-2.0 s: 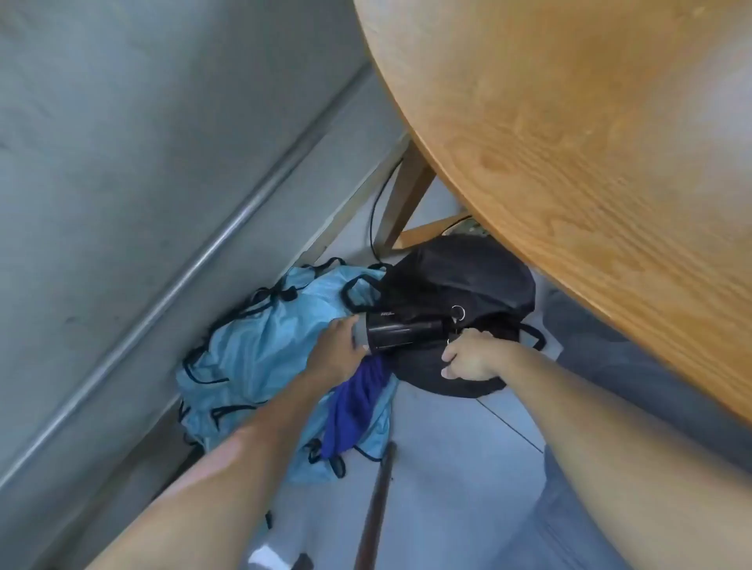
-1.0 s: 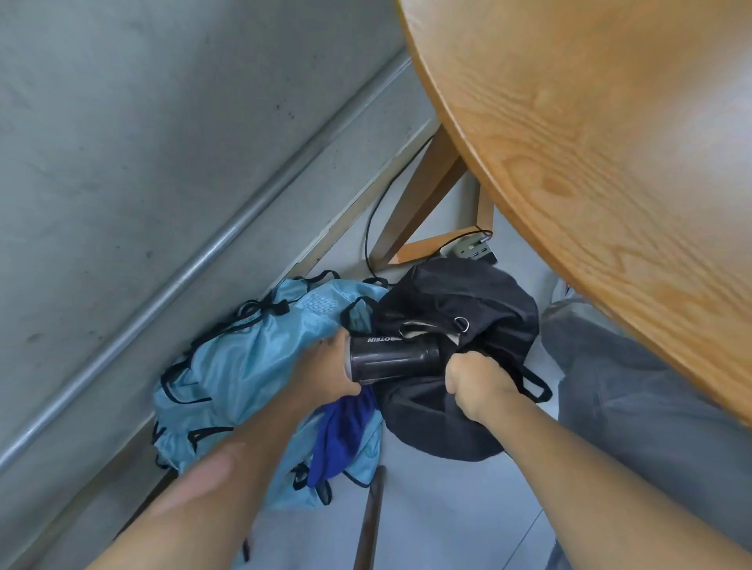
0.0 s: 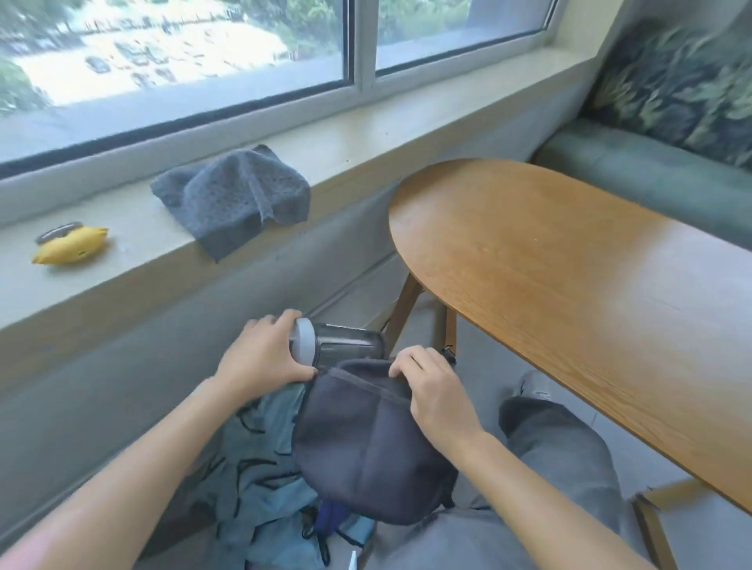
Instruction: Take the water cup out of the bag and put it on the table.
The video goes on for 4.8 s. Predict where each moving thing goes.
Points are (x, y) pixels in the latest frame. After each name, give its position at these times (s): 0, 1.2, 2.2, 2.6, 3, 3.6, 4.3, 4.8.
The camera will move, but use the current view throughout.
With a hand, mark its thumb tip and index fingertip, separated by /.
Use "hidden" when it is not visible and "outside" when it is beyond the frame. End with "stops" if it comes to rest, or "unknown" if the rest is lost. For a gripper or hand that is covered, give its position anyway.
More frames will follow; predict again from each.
shaker bottle with grey lid and pink cap: (337, 344) outside (651, 109) (605, 121) (535, 108) (492, 126) stops
black duffel bag: (374, 437) (638, 243) (588, 348) stops
left hand: (316, 372)/(301, 316) (539, 14)/outside (643, 139)/outside (488, 202)/(461, 179) (477, 229)/(453, 203) (475, 229)/(453, 202) (466, 232)/(449, 214) (648, 203)/(650, 211)
right hand: (427, 381)/(399, 376) outside (598, 170)/(638, 111) (573, 141)/(609, 122) (512, 124)/(538, 108) (471, 143)/(488, 134) (682, 133)/(678, 137) (730, 255)/(709, 249)

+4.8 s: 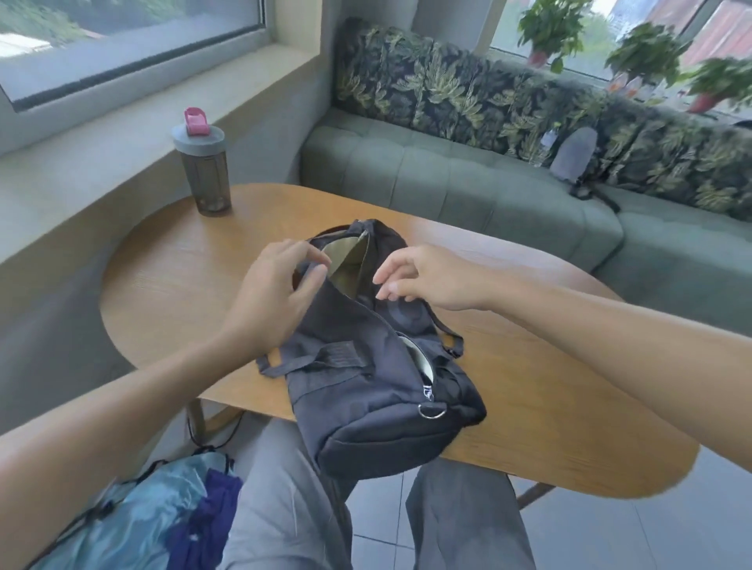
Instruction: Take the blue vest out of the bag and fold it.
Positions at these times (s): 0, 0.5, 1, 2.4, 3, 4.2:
black duffel bag: (370, 353) (362, 356) (403, 370) (595, 381) (674, 390) (659, 400)
left hand: (319, 266)/(326, 270) (410, 337)/(394, 347) (463, 310)/(431, 322) (589, 299)/(616, 288) (673, 289)/outside (637, 306)/(674, 336)
right hand: (395, 290)/(382, 286) (373, 256)/(359, 263) (525, 270)/(514, 269) (726, 423)/outside (720, 399)/outside (643, 403)/(720, 428)

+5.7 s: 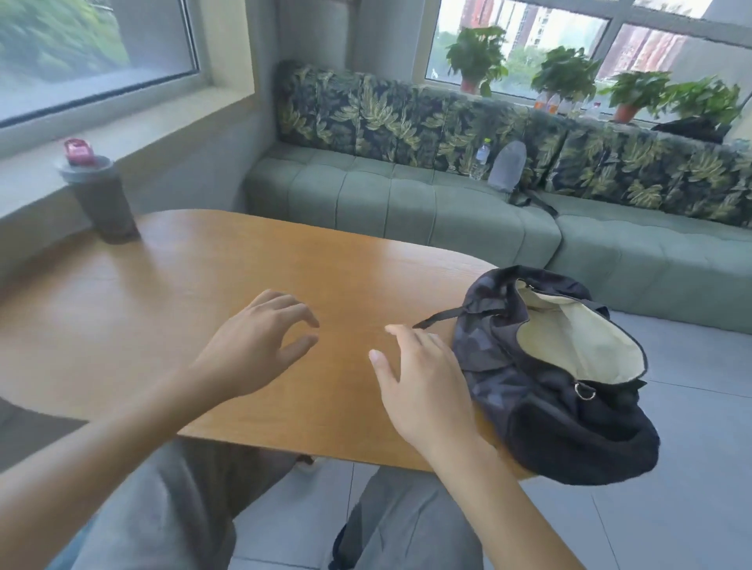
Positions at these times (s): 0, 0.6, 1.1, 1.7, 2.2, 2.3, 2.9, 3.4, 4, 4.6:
dark blue cloth: hidden outside outside outside outside outside outside outside outside (128, 563)
bundle of light blue vests: hidden outside outside outside outside outside outside outside outside (9, 553)
left hand: (318, 333)/(315, 329) outside outside outside outside outside outside outside outside outside
right hand: (377, 346)/(387, 325) (32, 474)/(45, 437) outside/(7, 507) outside/(64, 525) (35, 549)/(77, 553) (32, 552)/(82, 554) (47, 556)/(84, 546) (79, 543)/outside (55, 539)/(48, 568) outside

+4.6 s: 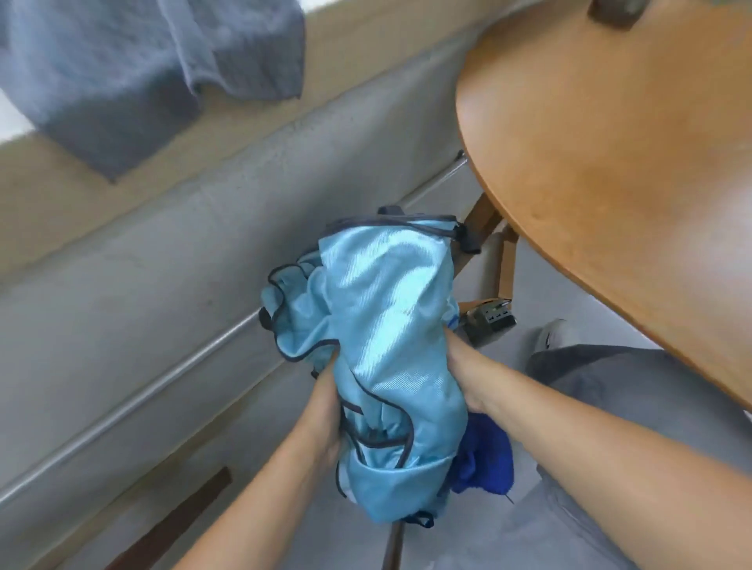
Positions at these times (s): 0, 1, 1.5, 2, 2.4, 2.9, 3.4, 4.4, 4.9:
dark blue cloth: (482, 452) hidden outside outside outside outside outside outside outside
bundle of light blue vests: (388, 358) hidden outside (697, 115) outside (677, 149) (645, 137) (639, 95) (599, 57)

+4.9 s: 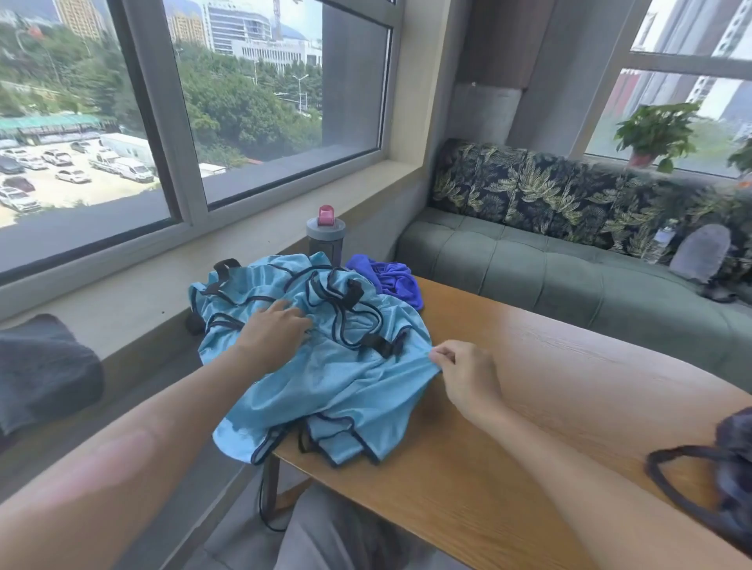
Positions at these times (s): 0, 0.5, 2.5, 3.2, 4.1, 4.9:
light blue vest with black trim: (382, 382) (461, 378) (591, 427) (547, 424) (549, 432) (582, 409)
left hand: (306, 333)/(307, 328) (323, 327)/(314, 327) (240, 122)/(235, 105) (494, 438)/(493, 403) (484, 434)/(473, 440) (536, 363)/(506, 380)
right hand: (433, 355)/(430, 362) (562, 336)/(552, 340) (661, 283)/(644, 267) (575, 453)/(583, 421) (589, 445)/(579, 426) (689, 295)/(708, 322)

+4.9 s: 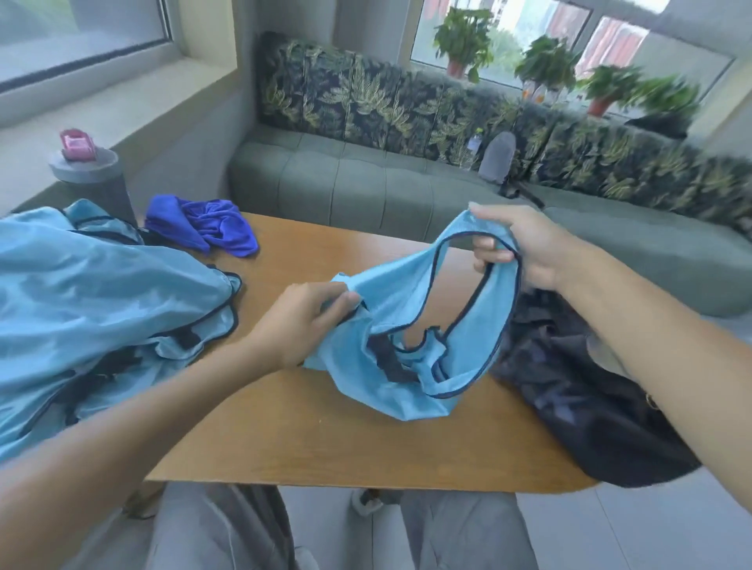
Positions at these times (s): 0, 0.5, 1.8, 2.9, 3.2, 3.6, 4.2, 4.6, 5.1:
light blue vest with black trim: (394, 329) (366, 315) (360, 344) (363, 368) (376, 358) (445, 346) (488, 560) outside outside
left hand: (353, 295)/(326, 319) (326, 200)/(322, 224) (328, 336)/(317, 312) (321, 388)/(309, 366) (313, 346)/(321, 307) (300, 186)/(328, 160) (269, 174)/(264, 44) unknown
right hand: (467, 208)/(478, 232) (480, 155)/(444, 164) (413, 405)/(399, 367) (410, 447)/(422, 443) (466, 352)/(470, 352) (658, 208)/(615, 186) outside unknown

